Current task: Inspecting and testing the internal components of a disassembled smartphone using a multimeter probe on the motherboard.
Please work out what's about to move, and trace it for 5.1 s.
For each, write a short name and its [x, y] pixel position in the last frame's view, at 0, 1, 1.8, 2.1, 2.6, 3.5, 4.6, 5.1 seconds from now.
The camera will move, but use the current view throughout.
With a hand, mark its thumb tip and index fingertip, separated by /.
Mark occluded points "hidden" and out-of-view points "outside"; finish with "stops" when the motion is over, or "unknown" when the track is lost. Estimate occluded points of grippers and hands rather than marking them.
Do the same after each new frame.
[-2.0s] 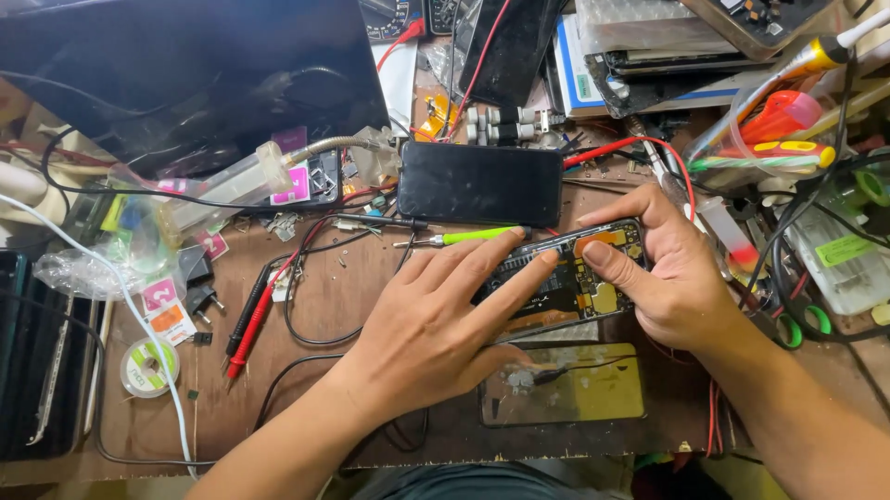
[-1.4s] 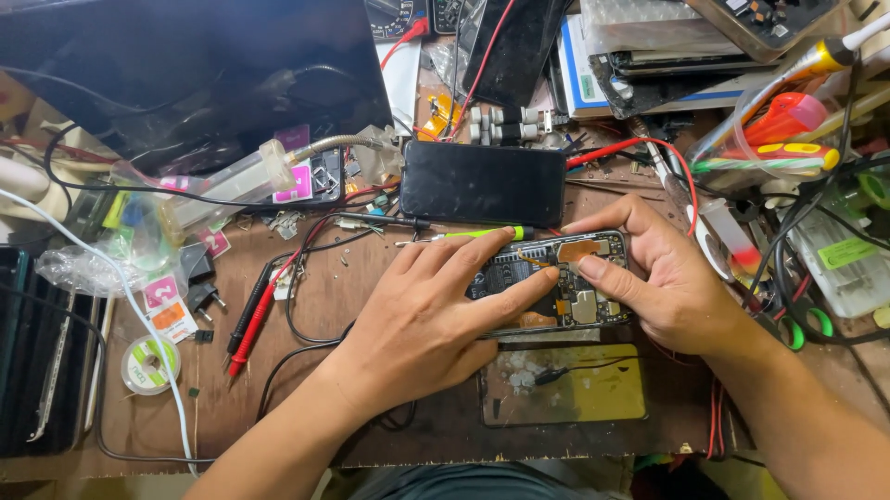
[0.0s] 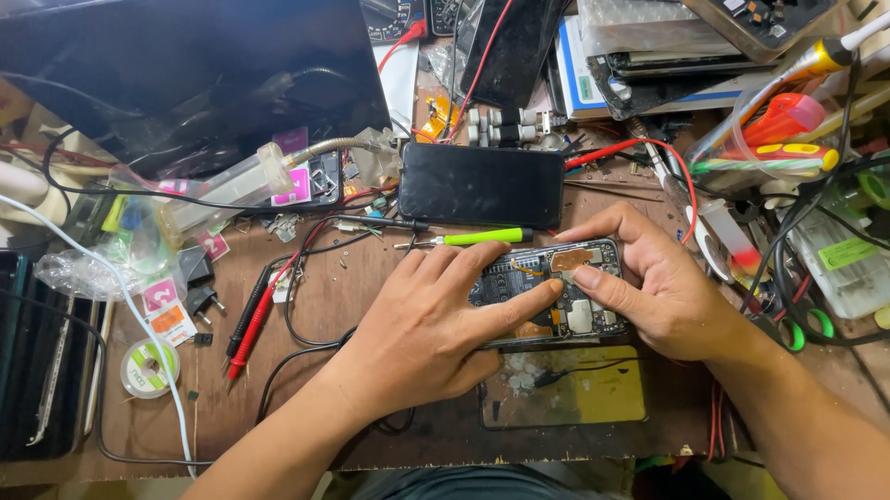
disassembled smartphone with exposed battery and motherboard: [534, 294] [527, 278] [531, 269] [529, 271] [527, 270] [524, 274] [514, 283] [516, 279]
left hand: [498, 334]/[551, 286] [481, 323]/[534, 259] [494, 315]/[551, 290] [497, 319]/[551, 292] [494, 307]/[547, 292] [473, 327]/[511, 267] [476, 331]/[506, 255] [480, 329]/[503, 248]
right hand: [580, 271]/[565, 242] [568, 295]/[565, 215] [576, 309]/[566, 196] [568, 321]/[562, 199] [565, 322]/[566, 198] [564, 318]/[576, 252] [578, 287]/[558, 288] [575, 289]/[558, 284]

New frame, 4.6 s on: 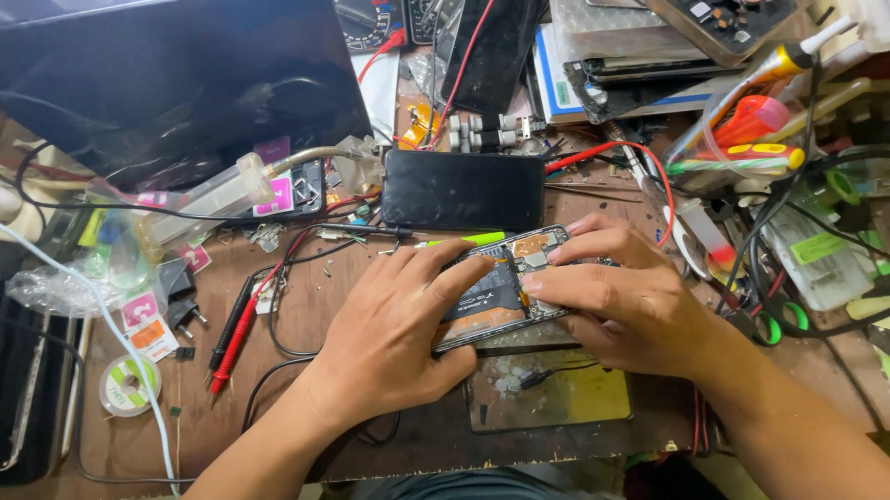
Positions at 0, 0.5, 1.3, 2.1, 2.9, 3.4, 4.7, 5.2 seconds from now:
left hand: [460, 338]/[487, 261] [463, 336]/[484, 255] [461, 332]/[491, 268] [459, 326]/[535, 288] [475, 326]/[553, 305] [464, 339]/[543, 286] [466, 353]/[534, 263] [467, 355]/[536, 264]
right hand: [558, 291]/[538, 292] [555, 293]/[538, 289] [537, 329]/[555, 219] [536, 333]/[561, 223] [539, 324]/[558, 233] [531, 342]/[560, 242] [530, 342]/[552, 249] [532, 339]/[558, 245]

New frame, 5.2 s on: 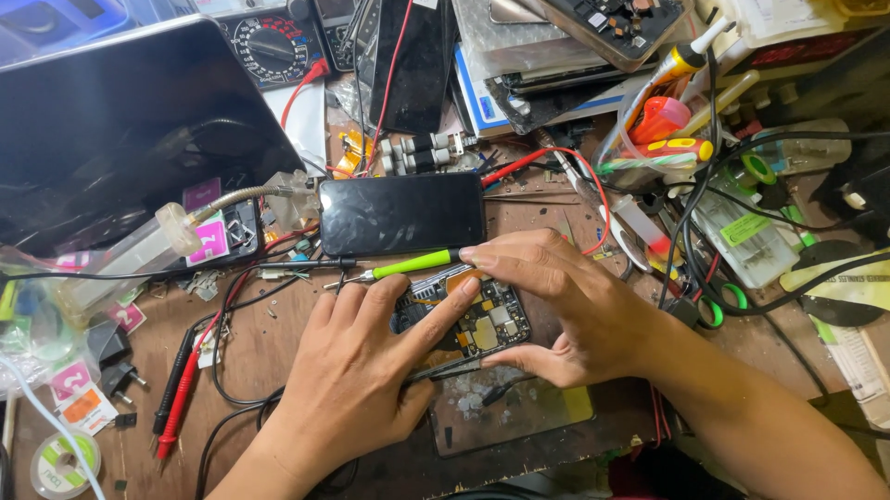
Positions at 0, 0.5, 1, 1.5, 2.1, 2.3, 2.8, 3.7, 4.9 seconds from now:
disassembled smartphone with exposed battery and motherboard: [445, 322] [447, 304] [448, 303] [447, 304] [449, 303] [452, 306] [449, 308] [444, 323] [444, 324]
left hand: [422, 379]/[474, 282] [428, 356]/[486, 311] [433, 359]/[490, 317] [434, 359]/[488, 317] [432, 362]/[489, 316] [428, 365]/[488, 318] [424, 367]/[484, 311] [425, 384]/[475, 294] [422, 381]/[476, 294]
right hand: [481, 357]/[485, 264] [490, 352]/[499, 233] [495, 343]/[499, 235] [495, 345]/[496, 236] [497, 348]/[500, 238] [501, 359]/[494, 230] [502, 358]/[496, 232] [491, 372]/[493, 250] [489, 374]/[493, 252]

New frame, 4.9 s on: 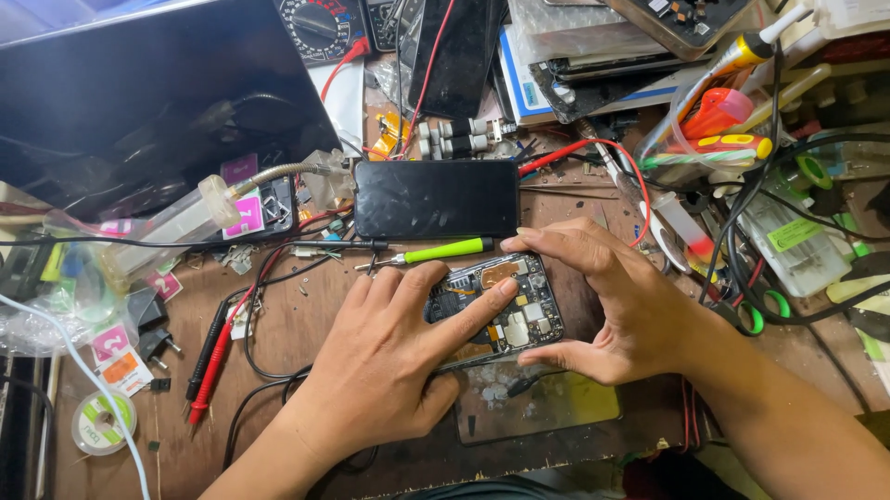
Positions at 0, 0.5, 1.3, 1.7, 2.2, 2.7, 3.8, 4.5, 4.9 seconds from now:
disassembled smartphone with exposed battery and motherboard: [477, 312] [475, 313] [475, 312] [476, 311] [476, 311] [478, 307] [470, 333] stops
left hand: [450, 368]/[512, 284] [452, 369]/[508, 284] [445, 366]/[502, 280] [444, 367]/[504, 278] [452, 368]/[505, 278] [449, 363]/[504, 274] [435, 392]/[476, 299] [443, 389]/[477, 299] [443, 387]/[477, 297]
right hand: [519, 366]/[534, 242] [520, 367]/[533, 240] [523, 366]/[536, 238] [523, 365]/[536, 239] [523, 359]/[536, 234] [526, 355]/[535, 229] [552, 337]/[506, 341] stops

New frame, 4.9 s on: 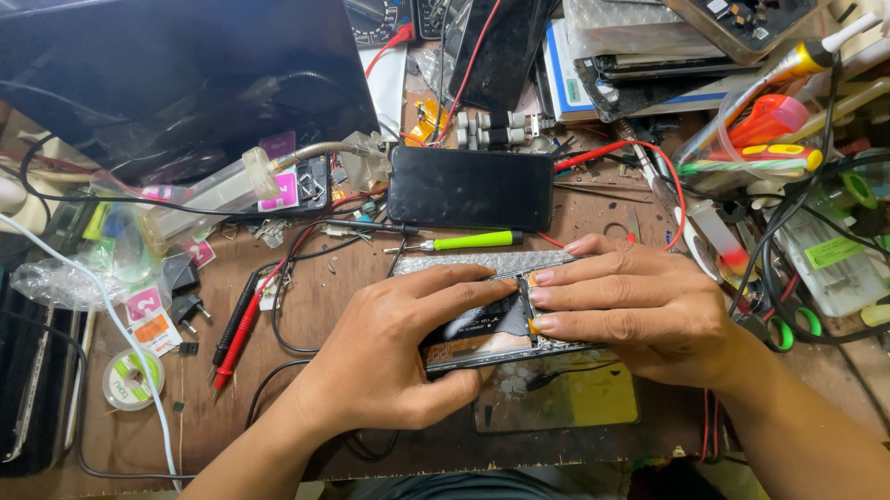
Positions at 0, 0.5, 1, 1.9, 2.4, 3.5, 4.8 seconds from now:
disassembled smartphone with exposed battery and motherboard: [506, 321] [511, 309] [511, 299] [513, 300] [513, 298] [491, 299] [492, 298]
left hand: [471, 373]/[512, 287] [482, 369]/[514, 275] [475, 318]/[500, 296] [438, 306]/[492, 283] [445, 308]/[487, 281] [495, 359]/[501, 252] [478, 353]/[499, 264]
right hand: [588, 329]/[541, 328] [599, 301]/[562, 312] [591, 300]/[574, 256] [588, 316]/[572, 288] [587, 314]/[567, 282] [575, 322]/[540, 315] [539, 354]/[525, 239]

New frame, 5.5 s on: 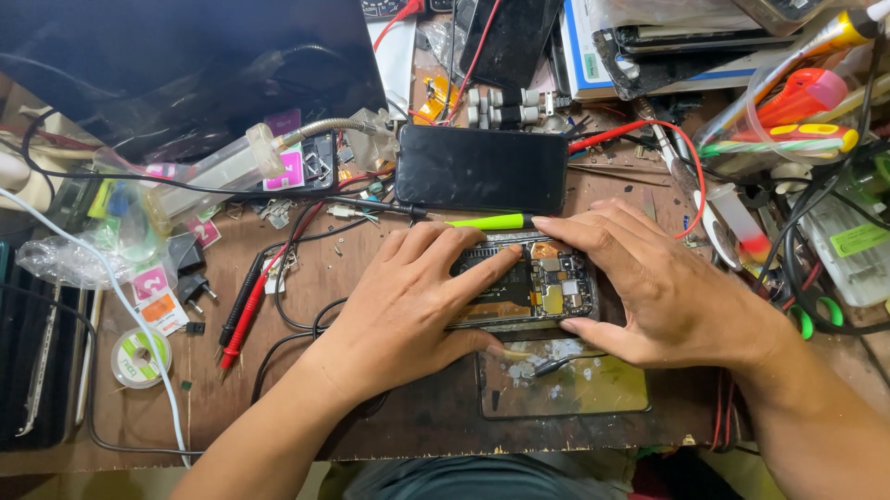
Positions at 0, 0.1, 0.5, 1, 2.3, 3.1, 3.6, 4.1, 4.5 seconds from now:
left hand: [497, 348]/[513, 250] [496, 348]/[514, 251] [502, 338]/[514, 248] [503, 336]/[513, 244] [508, 333]/[509, 252] [475, 270]/[462, 229] [357, 206]/[378, 235] [342, 208]/[367, 238] [333, 206]/[358, 236]
right hand: [563, 327]/[540, 219] [561, 326]/[540, 220] [563, 326]/[546, 219] [565, 329]/[556, 222] [561, 326]/[547, 219] [703, 158]/[703, 155] [622, 182]/[625, 166] [510, 200]/[530, 121] [521, 193]/[534, 128]

